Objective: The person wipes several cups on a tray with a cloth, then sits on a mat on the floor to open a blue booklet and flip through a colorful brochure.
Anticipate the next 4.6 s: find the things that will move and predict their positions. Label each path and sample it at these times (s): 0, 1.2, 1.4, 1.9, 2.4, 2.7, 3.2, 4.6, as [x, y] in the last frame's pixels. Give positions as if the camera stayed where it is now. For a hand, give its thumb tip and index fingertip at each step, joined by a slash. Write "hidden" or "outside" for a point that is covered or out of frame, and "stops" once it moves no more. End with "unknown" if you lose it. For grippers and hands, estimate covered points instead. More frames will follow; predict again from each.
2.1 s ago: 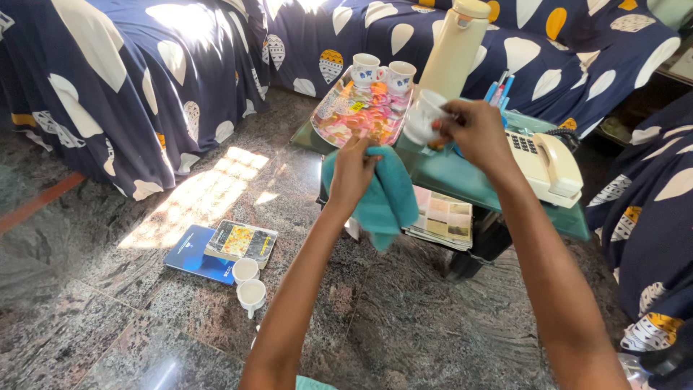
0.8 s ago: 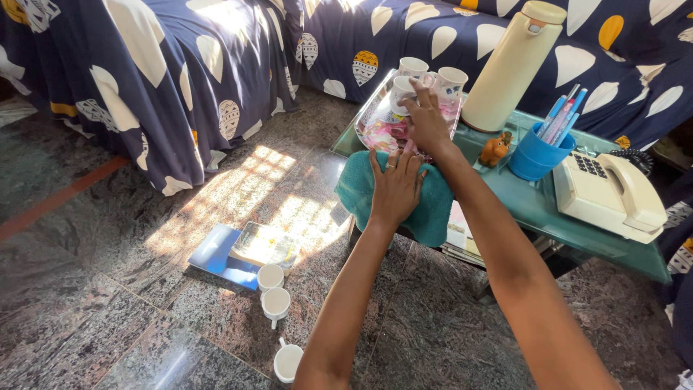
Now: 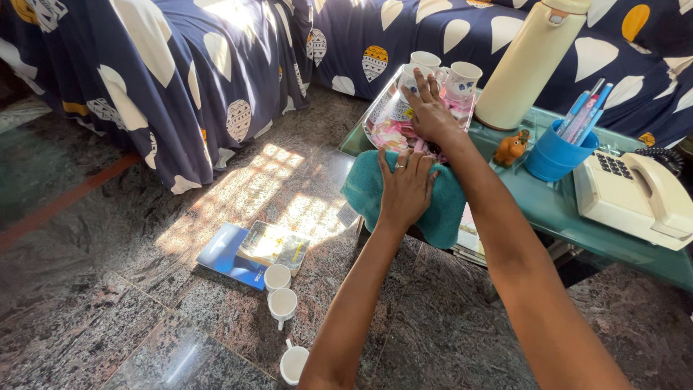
teal cloth: [405, 197] [406, 197] [407, 196] [406, 198] [406, 199] [408, 199] [407, 242] [387, 280]
white cup with blue flowers: [413, 82] [412, 86] [410, 89] [406, 89] [401, 91] [408, 94] stops
left hand: [435, 172]/[430, 158] [435, 172]/[431, 159] [435, 172]/[430, 158] [436, 173]/[432, 159] [435, 174]/[430, 160] [436, 173]/[430, 161] [403, 208]/[397, 196] [296, 305]/[294, 307]
right hand: [419, 115]/[403, 88] [423, 89]/[412, 84] [420, 90]/[409, 87] [413, 90]/[402, 87] [413, 88]/[399, 82] [426, 128]/[422, 119] [411, 232]/[423, 221] [402, 255]/[395, 252]

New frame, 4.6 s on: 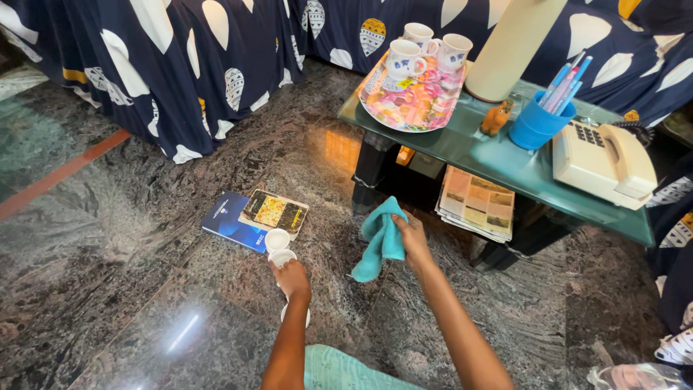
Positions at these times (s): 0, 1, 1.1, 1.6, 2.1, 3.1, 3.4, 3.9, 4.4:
teal cloth: [380, 238] [447, 245] [463, 226] [475, 246] [486, 273] [512, 239] [500, 224] [450, 295] [523, 212]
white cup with blue flowers: [283, 259] [438, 239] [445, 236] [487, 219] [507, 250] [504, 252] [486, 243] [546, 249] [494, 237]
left hand: [296, 264]/[294, 266] [405, 190]/[441, 184] [389, 180]/[443, 189] [482, 223]/[454, 184] [473, 233]/[486, 214] [473, 226]/[468, 192] [491, 198]/[492, 202] [530, 227]/[529, 218] [507, 187]/[492, 208]
right hand: [394, 215]/[388, 213] [439, 199]/[451, 187] [434, 250]/[457, 228] [517, 205]/[493, 195] [512, 197]/[494, 193] [526, 212]/[524, 202] [452, 277]/[456, 253] [475, 264]/[479, 241] [467, 239]/[465, 221]

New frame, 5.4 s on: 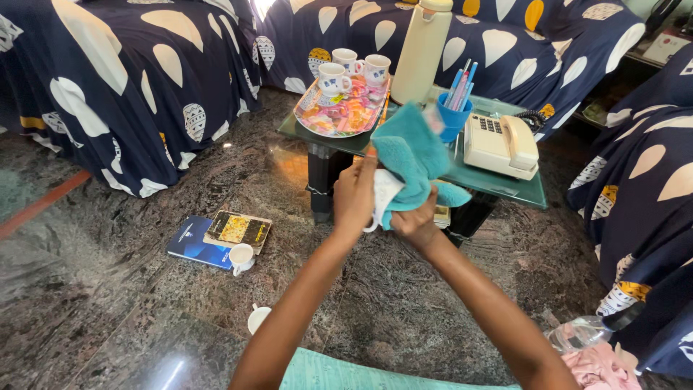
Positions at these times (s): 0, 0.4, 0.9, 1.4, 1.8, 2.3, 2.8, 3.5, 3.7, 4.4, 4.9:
teal cloth: [412, 160] [374, 241] [396, 226] [389, 267] [433, 192] [384, 239] [416, 211] [404, 218] [388, 233] [374, 196] [373, 175]
white cup with blue flowers: [383, 195] [394, 197] [406, 187] [410, 193] [398, 185] [396, 186] [386, 177] [395, 181] [387, 179] [362, 162] [377, 144]
left hand: [373, 152]/[378, 176] [389, 182]/[389, 170] [397, 175]/[403, 162] [416, 196]/[408, 167] [406, 174]/[394, 160] [406, 181]/[398, 168] [390, 174]/[376, 162] [409, 200]/[396, 156] [400, 193]/[383, 155] [382, 176]/[343, 145] [377, 171]/[357, 133]
right hand: [387, 207]/[383, 197] [382, 212]/[385, 202] [386, 220]/[388, 199] [404, 232]/[407, 194] [391, 211]/[385, 195] [391, 212]/[393, 194] [424, 183]/[430, 170] [456, 157]/[425, 156] [438, 171]/[404, 167] [400, 155]/[409, 150] [369, 148]/[375, 119]

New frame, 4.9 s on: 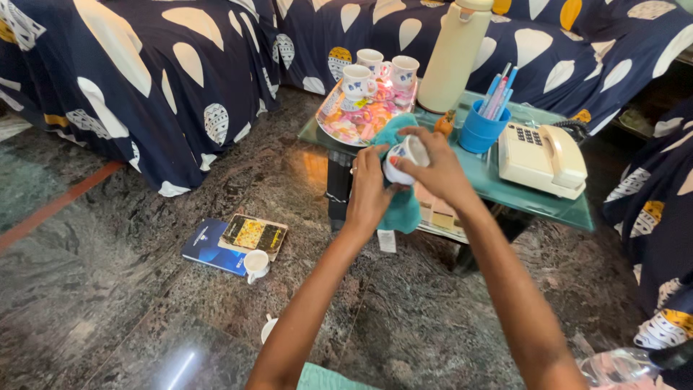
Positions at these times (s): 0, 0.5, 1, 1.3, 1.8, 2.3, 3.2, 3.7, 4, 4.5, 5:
teal cloth: [398, 193] [378, 177] [380, 174] [381, 173] [381, 174] [381, 175] [382, 174] [383, 176] [382, 175] [380, 176] [375, 181]
white cup with blue flowers: [404, 160] [404, 87] [389, 95] [390, 91] [390, 89] [389, 85] [390, 88] [393, 91] [391, 91] [393, 89] [395, 87]
left hand: [402, 188]/[383, 147] [393, 158]/[391, 135] [399, 163]/[394, 143] [397, 162]/[394, 143] [396, 162]/[393, 144] [397, 164]/[394, 146] [398, 163]/[395, 146] [400, 165]/[396, 147] [399, 165]/[396, 147] [397, 164]/[393, 146] [395, 164]/[390, 144]
right hand: [396, 165]/[403, 132] [406, 114]/[392, 68] [399, 110]/[372, 81] [402, 103]/[373, 78] [401, 98]/[372, 73] [392, 80]/[381, 57] [375, 84]/[366, 70] [370, 75]/[372, 73] [371, 77]/[371, 74] [366, 77]/[362, 57] [399, 134]/[403, 121]

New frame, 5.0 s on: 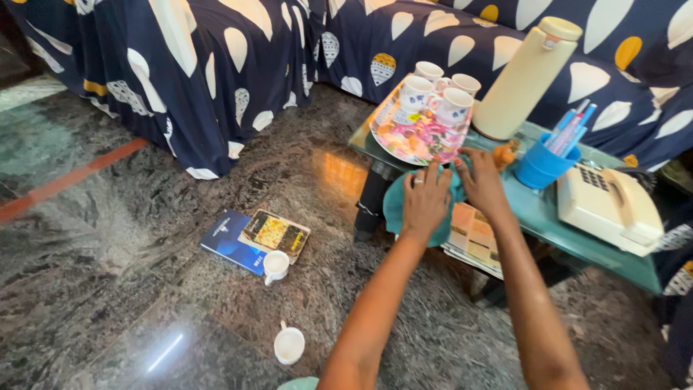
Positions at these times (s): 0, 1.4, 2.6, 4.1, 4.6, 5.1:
teal cloth: [422, 206] [419, 216] [488, 244] [534, 321] [536, 272] [514, 295]
white cup with blue flowers: [288, 344] [288, 344] [429, 256] [571, 298] [580, 296] [590, 294]
left hand: [446, 192]/[445, 170] [306, 303]/[288, 284] [429, 255]/[394, 231] [551, 287]/[512, 234] [505, 267]/[516, 231] [510, 272]/[564, 251]
right hand: [456, 161]/[461, 149] [451, 184]/[453, 173] [523, 188]/[542, 177] [553, 271]/[522, 241] [508, 277]/[505, 250] [513, 294]/[502, 254]

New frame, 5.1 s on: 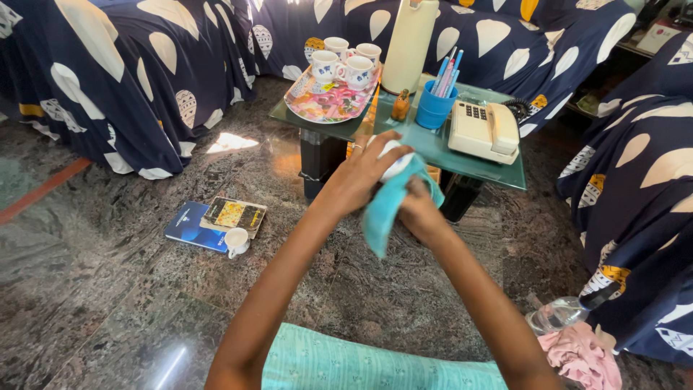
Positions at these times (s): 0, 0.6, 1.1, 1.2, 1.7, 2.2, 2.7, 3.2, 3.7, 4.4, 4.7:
teal cloth: [396, 197] [427, 187] [385, 218] [384, 225] [434, 190] [384, 213] [413, 179] [373, 203] [400, 134] [393, 133] [394, 133]
white cup with blue flowers: [394, 159] [393, 170] [391, 171] [394, 176] [384, 183] [385, 170] [387, 178] [367, 147] [313, 83] [312, 81] [312, 76]
left hand: [382, 176]/[409, 148] [407, 152]/[394, 153] [402, 173]/[397, 149] [406, 178]/[401, 155] [397, 161]/[375, 166] [398, 166]/[389, 147] [389, 208]/[393, 155] [382, 165]/[360, 125] [326, 96]/[302, 68] [309, 90]/[307, 66] [308, 86]/[310, 72]
right hand: [391, 194]/[386, 169] [379, 198]/[378, 189] [405, 179]/[399, 168] [401, 186]/[396, 174] [385, 195]/[378, 180] [392, 174]/[387, 167] [404, 175]/[399, 176] [380, 170]/[378, 163] [375, 146]/[382, 125] [375, 151]/[381, 126] [375, 152]/[381, 127]

